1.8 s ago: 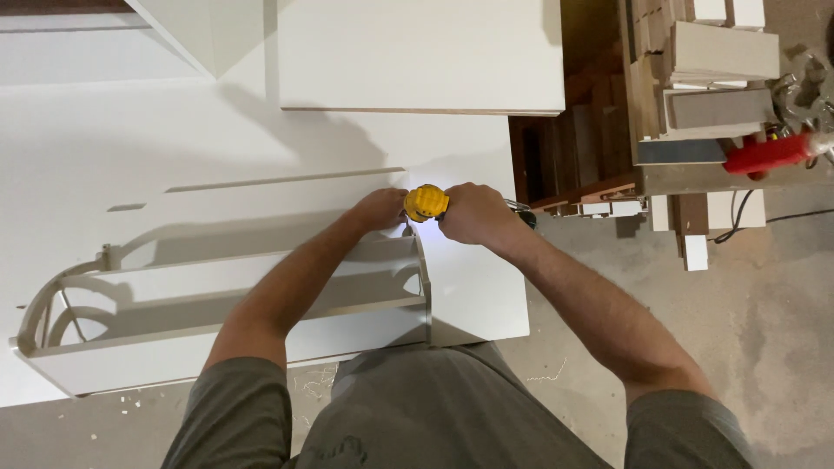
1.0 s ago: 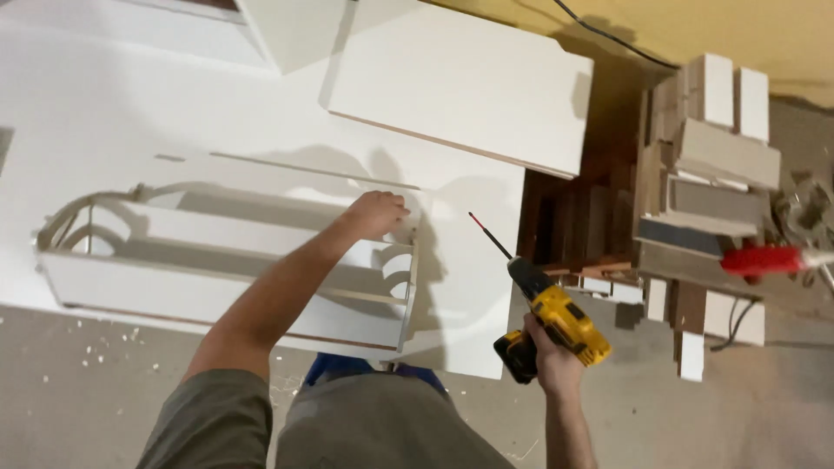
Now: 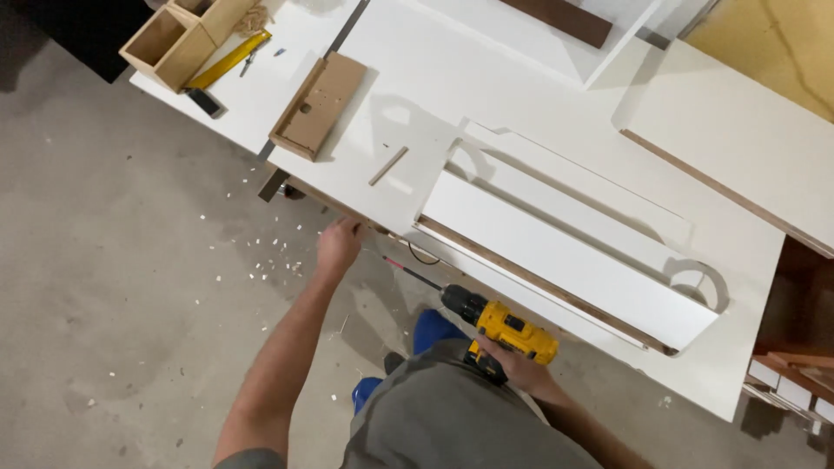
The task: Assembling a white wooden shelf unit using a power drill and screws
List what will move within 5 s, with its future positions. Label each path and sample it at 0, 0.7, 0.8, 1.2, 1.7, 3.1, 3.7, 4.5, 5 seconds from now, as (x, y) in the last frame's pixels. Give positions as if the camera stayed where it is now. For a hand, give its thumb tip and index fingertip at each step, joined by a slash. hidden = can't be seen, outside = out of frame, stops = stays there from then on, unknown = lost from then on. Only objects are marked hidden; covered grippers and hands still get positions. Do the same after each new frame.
yellow cordless drill: (503, 328) (442, 215) (430, 191) (353, 154) (286, 108) (238, 56) (238, 56) (230, 37) (220, 33)
brown wooden drilling jig: (318, 104) (318, 104) (318, 104) (318, 104) (318, 104) (313, 98) (302, 80) (295, 75) (281, 64)
long steel ruler: (326, 59) (326, 59) (326, 59) (326, 59) (326, 59) (311, 79) (319, 95) (305, 57) (305, 57)
left hand: (358, 228)/(356, 235) (386, 170)/(393, 165) (384, 160)/(394, 159) outside outside (256, 150)/(242, 146) (254, 162)/(250, 175) (209, 29)/(200, 3) (207, 29)/(203, 8)
right hand: (485, 344)/(479, 338) (412, 197)/(420, 208) (396, 177)/(399, 189) (323, 142)/(320, 149) (253, 100)/(262, 92) (300, 109)/(321, 111) (287, 89)/(313, 94) (280, 84)/(299, 83) (266, 69)/(293, 77)

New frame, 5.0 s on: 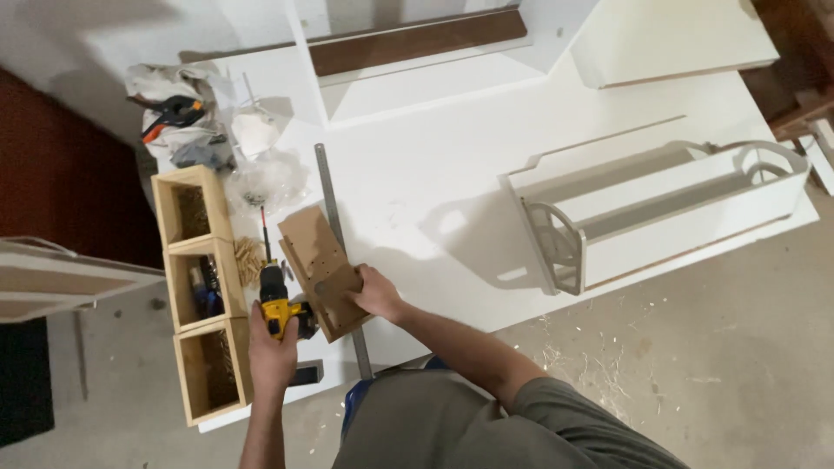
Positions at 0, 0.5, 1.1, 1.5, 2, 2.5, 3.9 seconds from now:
white shelf rack with curved ends: (658, 208) (658, 208) (670, 206) (646, 205) (718, 129) (727, 23) (763, 27)
left hand: (291, 320)/(252, 304) (362, 303)/(352, 313) (663, 256)/(641, 230) (686, 228)/(627, 229) (721, 147)/(691, 148) (713, 22)/(677, 35) (561, 332)/(547, 332)
right hand: (343, 294)/(355, 274) (481, 325)/(480, 332) (700, 280)/(699, 279) (718, 195)/(731, 191) (791, 113)/(801, 126) (774, 2)/(779, 18) (618, 182)/(618, 170)

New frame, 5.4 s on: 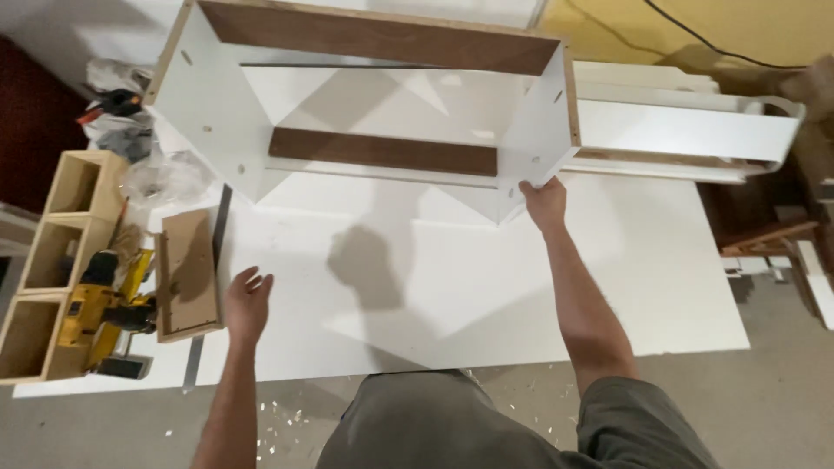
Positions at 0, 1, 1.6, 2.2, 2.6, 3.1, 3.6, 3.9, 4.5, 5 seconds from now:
white cabinet frame with brown rails: (378, 117) (459, 238) (436, 232) stops
clear plastic bag of metal fittings: (165, 182) (165, 182) (165, 182) (170, 167) (244, 231) (260, 315) (264, 320) (266, 320) (264, 324) (257, 322)
left hand: (270, 275)/(254, 266) (292, 321)/(289, 333) (205, 305)/(205, 328) (189, 194)/(192, 192) (255, 258)/(255, 255) (259, 349)/(260, 334) (244, 322)/(253, 317) (247, 322)/(253, 320) (243, 317)/(251, 320) (243, 308)/(248, 305)
right hand: (525, 183)/(538, 171) (616, 309)/(629, 307) (388, 323)/(399, 336) (371, 310)/(374, 317) (372, 306)/(385, 315) (301, 362)/(299, 363) (275, 331)/(279, 310) (271, 328)/(274, 312) (269, 325)/(276, 324) (265, 323)/(269, 318)

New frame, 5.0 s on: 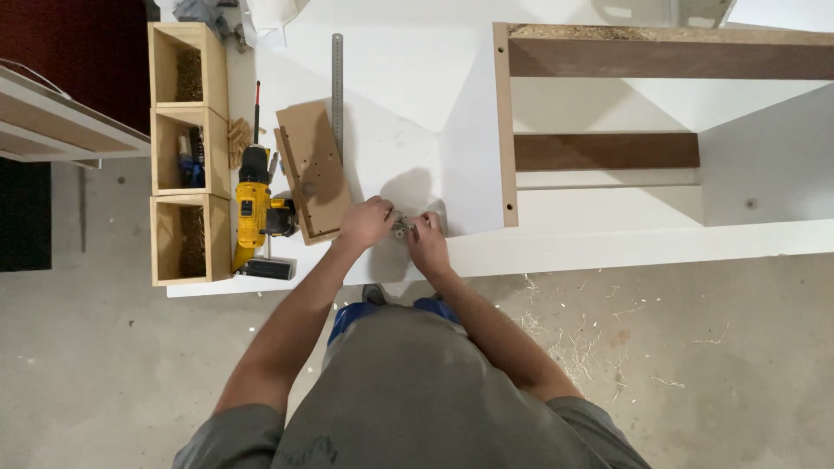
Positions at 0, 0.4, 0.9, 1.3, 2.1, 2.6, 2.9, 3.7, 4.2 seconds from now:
clear plastic bag of metal fittings: (400, 228) (400, 237) (401, 229) (400, 228) (398, 185) (283, 43) (286, 44) hidden hidden
left hand: (392, 213)/(390, 211) (401, 222)/(399, 218) (390, 224)/(391, 223) (393, 221)/(392, 216) (378, 170)/(379, 169) (257, 22)/(246, 12) (285, 44)/(268, 15) (674, 305)/(689, 312) (735, 271)/(732, 274)
right hand: (407, 230)/(410, 225) (416, 217)/(414, 215) (403, 222)/(405, 212) (414, 213)/(412, 215) (404, 206)/(408, 233) (410, 248)/(415, 277) (416, 259)/(423, 282) (781, 369)/(740, 319) (819, 309)/(791, 300)

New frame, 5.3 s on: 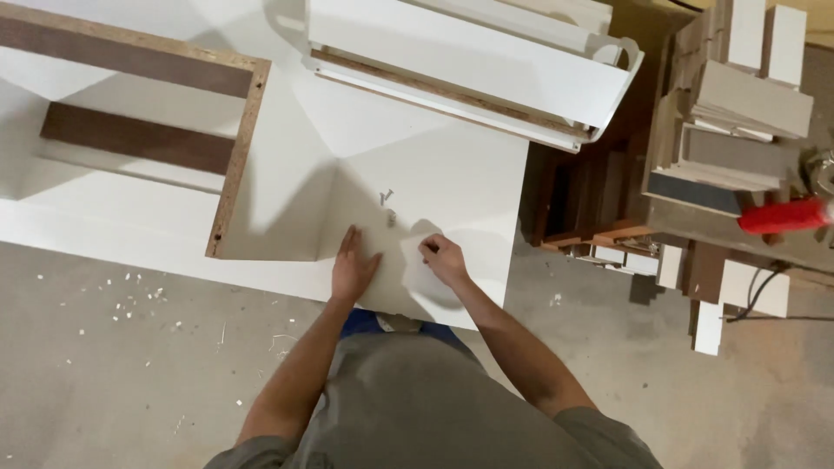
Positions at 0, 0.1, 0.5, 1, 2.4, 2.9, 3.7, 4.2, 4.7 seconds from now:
small metal connector fitting: (386, 197) (386, 197) (386, 197) (395, 238) hidden hidden (377, 236) stops
small metal connector fitting: (391, 218) (391, 218) (391, 218) (391, 218) (385, 221) (374, 224) (376, 217) hidden hidden
left hand: (377, 254)/(359, 233) (371, 257)/(358, 241) (397, 232)/(382, 219) (393, 242)/(390, 237) (386, 227)/(379, 229) (373, 220)/(376, 224) (347, 259)/(348, 255) (248, 325)/(248, 342) (44, 399)/(60, 392)
right hand: (420, 246)/(422, 245) (415, 226)/(417, 223) (391, 195)/(394, 192) (399, 237)/(400, 231) (392, 219)/(391, 208) (377, 225)/(376, 210) (381, 219)/(375, 212) (335, 310)/(340, 319) outside

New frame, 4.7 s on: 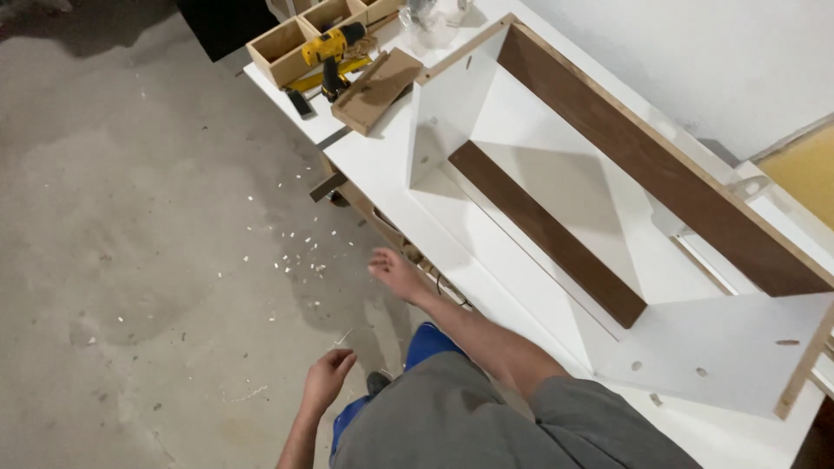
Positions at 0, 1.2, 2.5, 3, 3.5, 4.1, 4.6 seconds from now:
yellow cordless drill: (328, 47) (289, 140) outside outside outside outside outside
left hand: (356, 356)/(354, 354) (276, 137)/(306, 101) outside outside outside outside outside/(702, 463)
right hand: (372, 268)/(375, 249) (307, 158)/(332, 156) outside outside outside outside outside

